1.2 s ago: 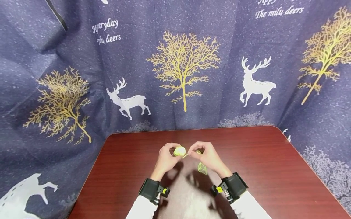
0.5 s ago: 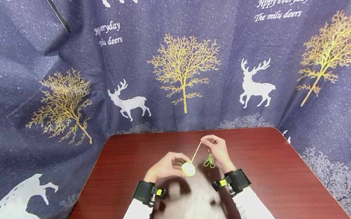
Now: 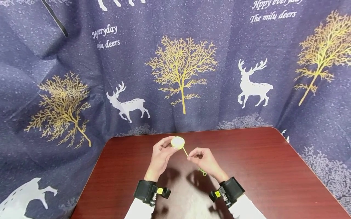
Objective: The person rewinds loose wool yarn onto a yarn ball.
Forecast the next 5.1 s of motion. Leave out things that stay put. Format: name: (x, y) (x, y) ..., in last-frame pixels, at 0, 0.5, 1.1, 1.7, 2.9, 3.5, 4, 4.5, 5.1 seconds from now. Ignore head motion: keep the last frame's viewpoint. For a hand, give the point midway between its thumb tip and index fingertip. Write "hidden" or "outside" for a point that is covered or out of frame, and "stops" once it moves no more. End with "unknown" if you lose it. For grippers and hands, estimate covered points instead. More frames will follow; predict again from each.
yellow-green yarn ball with loose strand: (178, 143) (184, 159) (188, 163) (180, 144) (184, 149) (181, 151) (188, 165) (179, 147) (181, 149)
left hand: (175, 144) (184, 160) (186, 163) (179, 145) (180, 150) (181, 152) (187, 164) (175, 147) (180, 150)
right hand: (188, 159) (190, 153) (196, 145) (185, 160) (192, 151) (185, 158) (192, 147) (189, 152) (186, 156)

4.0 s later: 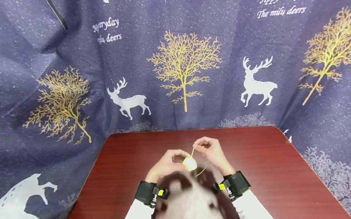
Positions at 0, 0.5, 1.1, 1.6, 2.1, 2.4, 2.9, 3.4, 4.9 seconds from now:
yellow-green yarn ball with loose strand: (190, 164) (181, 146) (183, 147) (190, 160) (182, 143) (180, 141) (185, 149) (189, 156) (189, 150)
left hand: (188, 163) (177, 146) (182, 148) (187, 160) (178, 143) (177, 142) (183, 149) (186, 156) (185, 151)
right hand: (194, 146) (191, 151) (188, 155) (195, 144) (188, 153) (185, 156) (188, 152) stops

